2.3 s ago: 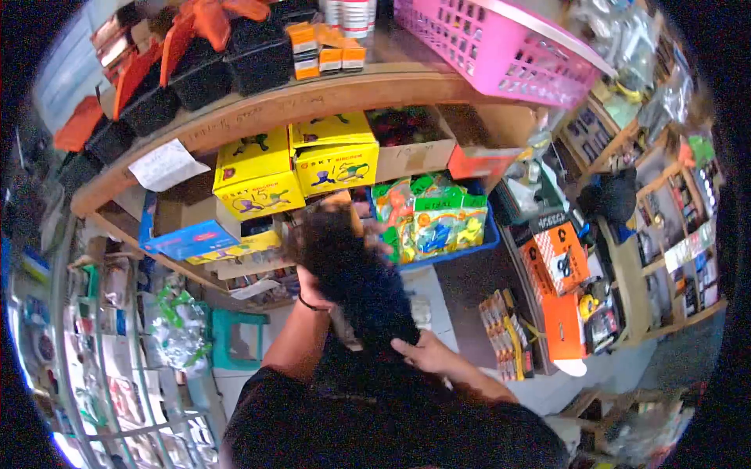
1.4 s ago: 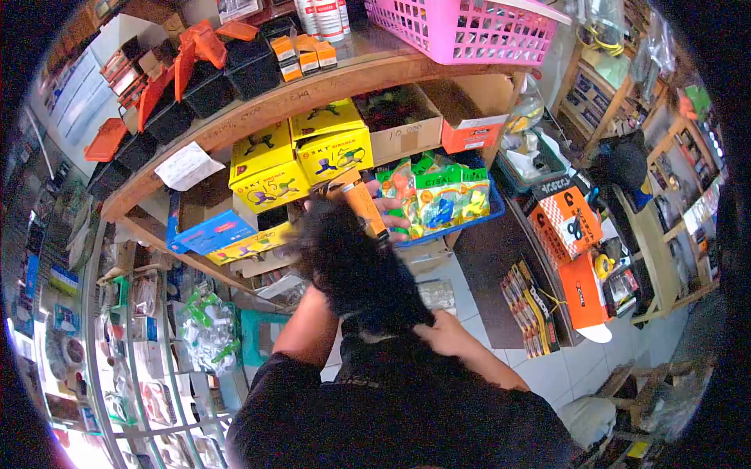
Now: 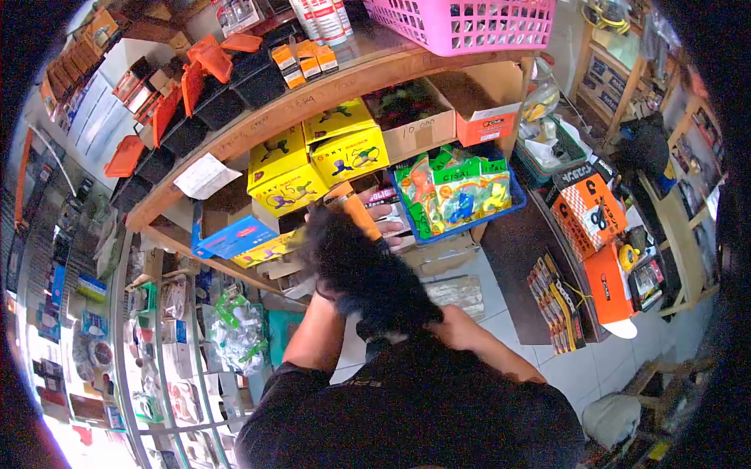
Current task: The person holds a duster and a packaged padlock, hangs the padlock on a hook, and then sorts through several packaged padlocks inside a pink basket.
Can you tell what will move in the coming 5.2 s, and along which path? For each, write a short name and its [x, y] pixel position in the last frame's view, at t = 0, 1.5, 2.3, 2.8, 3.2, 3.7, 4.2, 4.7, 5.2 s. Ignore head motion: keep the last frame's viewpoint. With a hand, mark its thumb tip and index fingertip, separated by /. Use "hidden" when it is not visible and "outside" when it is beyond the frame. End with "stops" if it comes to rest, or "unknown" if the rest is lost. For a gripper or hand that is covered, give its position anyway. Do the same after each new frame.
black feather duster with pink handle: [373, 281] [377, 290] [365, 288] [353, 248] [330, 234] [299, 217] [286, 261] [327, 237] [347, 218]
brass padlock in orange card package: [352, 212] [350, 229] [328, 227] [296, 200] [266, 183] [238, 212] [217, 199] [263, 183] [271, 212]
left hand: [319, 212]/[367, 192] [326, 229]/[362, 211] [305, 232]/[343, 210] [280, 208]/[314, 183] [246, 192]/[277, 167] [220, 206]/[241, 187] [202, 216]/[222, 187] [245, 201]/[271, 169] [246, 210]/[271, 182]
right hand: [421, 319]/[421, 319] [423, 334]/[420, 325] [412, 318]/[411, 316] [388, 296]/[394, 299] [358, 282]/[369, 291] [313, 262]/[328, 274] [324, 270]/[341, 274] [368, 260]/[376, 262] [381, 256]/[388, 266]

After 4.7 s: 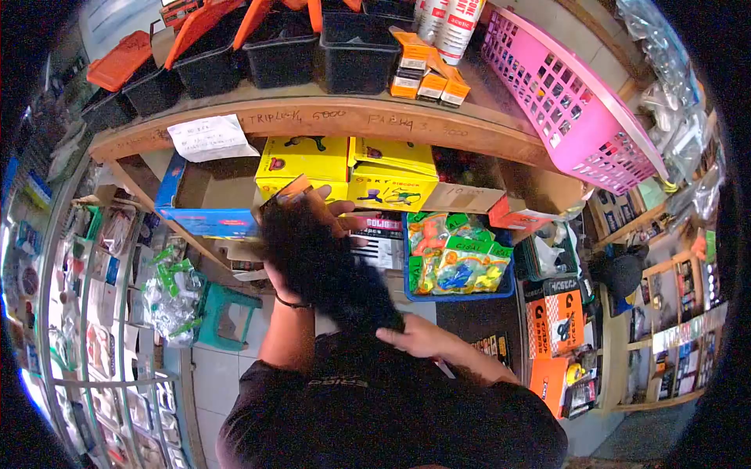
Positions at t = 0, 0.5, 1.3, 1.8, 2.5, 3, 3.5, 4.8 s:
black feather duster with pink handle: [337, 279] [363, 263] [345, 296] [353, 281] [356, 280] [353, 291] [366, 270] [353, 278]
brass padlock in orange card package: [300, 202] [296, 244] [318, 230] [317, 228] [316, 224] [331, 228] [310, 254] hidden
left hand: [268, 216]/[317, 185] [264, 229]/[307, 200] [300, 233]/[352, 218] unknown
right hand: [380, 328]/[379, 324] [390, 324]/[386, 328] [390, 348]/[386, 334] [390, 340]/[393, 340] [399, 331]/[403, 337] [396, 341]/[399, 345] [398, 331]/[403, 342] [398, 324]/[400, 329]

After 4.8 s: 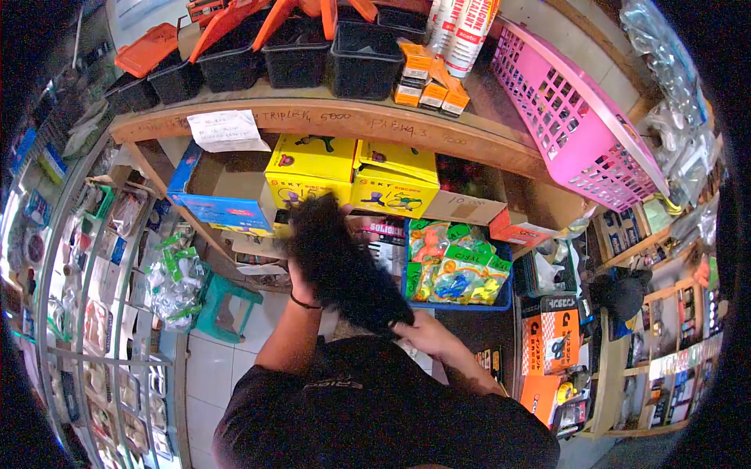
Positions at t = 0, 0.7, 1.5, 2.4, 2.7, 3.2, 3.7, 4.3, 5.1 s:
black feather duster with pink handle: [350, 276] [356, 276] [360, 257] [332, 294] [336, 290] [345, 293] [368, 266] [364, 272] [381, 256]
brass padlock in orange card package: hidden hidden [305, 245] [326, 234] [329, 233] [330, 236] [317, 256] [320, 253] [326, 248]
left hand: [303, 217]/[343, 200] [303, 235]/[316, 217] [272, 225]/[309, 193] [294, 225]/[340, 211] [307, 226]/[344, 207] [292, 230]/[334, 210] [289, 233]/[328, 210] [292, 227]/[341, 206] [295, 224]/[338, 206]
right hand: [389, 323]/[391, 329] [382, 335]/[388, 343] [380, 323]/[380, 318] [377, 339]/[384, 342] [380, 337]/[381, 334] [381, 339]/[387, 344] [388, 330]/[383, 331] [384, 335]/[385, 335] [395, 322]/[399, 329]

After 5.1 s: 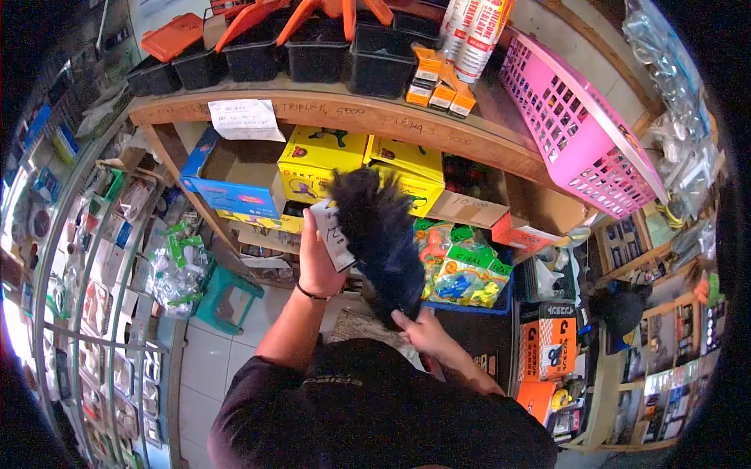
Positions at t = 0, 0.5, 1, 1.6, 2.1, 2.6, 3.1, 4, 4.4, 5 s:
black feather duster with pink handle: [385, 249] [377, 244] [366, 247] [357, 229] [327, 240] [315, 232] [296, 269] [313, 238] [301, 243] [312, 247]
brass padlock in orange card package: [333, 234] [327, 223] [357, 183] [315, 158] [269, 182] [252, 217] [261, 215] [248, 219] [229, 209] hidden
left hand: [305, 209]/[347, 196] [301, 200]/[345, 182] [323, 177]/[372, 168] [283, 160]/[338, 143] [242, 190]/[288, 169] [232, 195]/[269, 175] [230, 207]/[270, 194] [233, 199]/[267, 181] [219, 198]/[252, 177] [228, 201]/[265, 181]
right hand: [395, 314]/[398, 322] [399, 306]/[399, 310] [399, 295]/[412, 302] [389, 281]/[406, 291] [358, 293]/[366, 300] [324, 289]/[333, 306] [324, 315]/[333, 327] [318, 293]/[329, 308] [306, 297]/[317, 309] [324, 303]/[333, 310]

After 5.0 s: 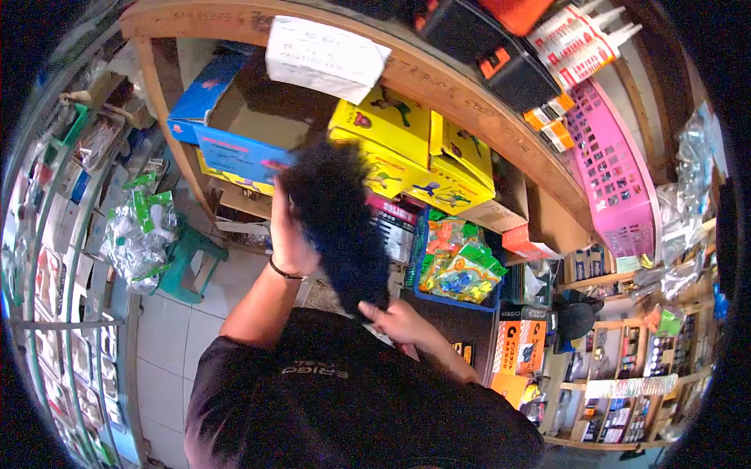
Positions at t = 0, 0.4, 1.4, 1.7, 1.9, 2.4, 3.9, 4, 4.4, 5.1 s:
black feather duster with pink handle: [346, 237] [385, 249] [448, 234] [446, 225] [402, 249] [407, 252] [402, 152] [406, 151] [425, 161] [422, 170]
brass padlock in orange card package: hidden hidden [564, 251] [526, 237] hidden hidden [350, 290] [350, 287] [377, 283] hidden
left hand: [271, 174]/[330, 153] [362, 175]/[405, 153] [558, 213]/[561, 197] [514, 189]/[519, 172] [508, 203]/[505, 184] [414, 204]/[425, 195] [332, 273]/[344, 281] [333, 270]/[343, 277] [363, 253]/[356, 253] unknown
right hand: [363, 307]/[364, 310] [422, 315]/[414, 303] [460, 314]/[447, 305] [461, 309]/[446, 299] [448, 314]/[433, 306] [451, 316]/[439, 330] [417, 167]/[424, 138] [419, 163]/[427, 128] [445, 204]/[448, 163] unknown

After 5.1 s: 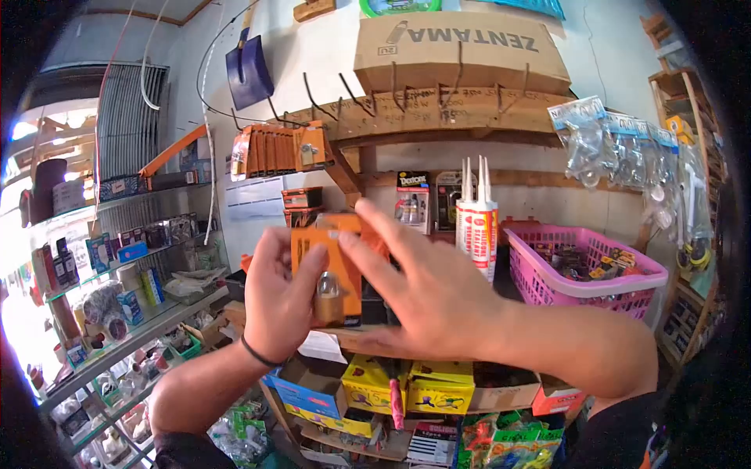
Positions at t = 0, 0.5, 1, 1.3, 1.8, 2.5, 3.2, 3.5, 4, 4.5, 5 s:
brass padlock in orange card package: [326, 277] [257, 182] [266, 127] [267, 129] [280, 153] [293, 144] [319, 144] [319, 144] hidden hidden hidden
left hand: [322, 249]/[311, 243] [254, 152]/[257, 155] [260, 146]/[239, 111] [267, 151]/[251, 112] [270, 169]/[269, 142] [293, 195]/[294, 171] [478, 335]/[491, 319] [572, 278]/[573, 272] [585, 266]/[584, 273] [575, 262]/[583, 254] [563, 248]/[564, 247]
right hand: [374, 331]/[361, 237] [278, 216]/[267, 150] [290, 145]/[272, 103] [283, 142]/[273, 106] [292, 172]/[285, 133] [311, 173]/[304, 138] [519, 303]/[522, 287] [622, 281]/[625, 275] [623, 266]/[622, 266] [600, 237]/[600, 234] [593, 268]/[599, 268]

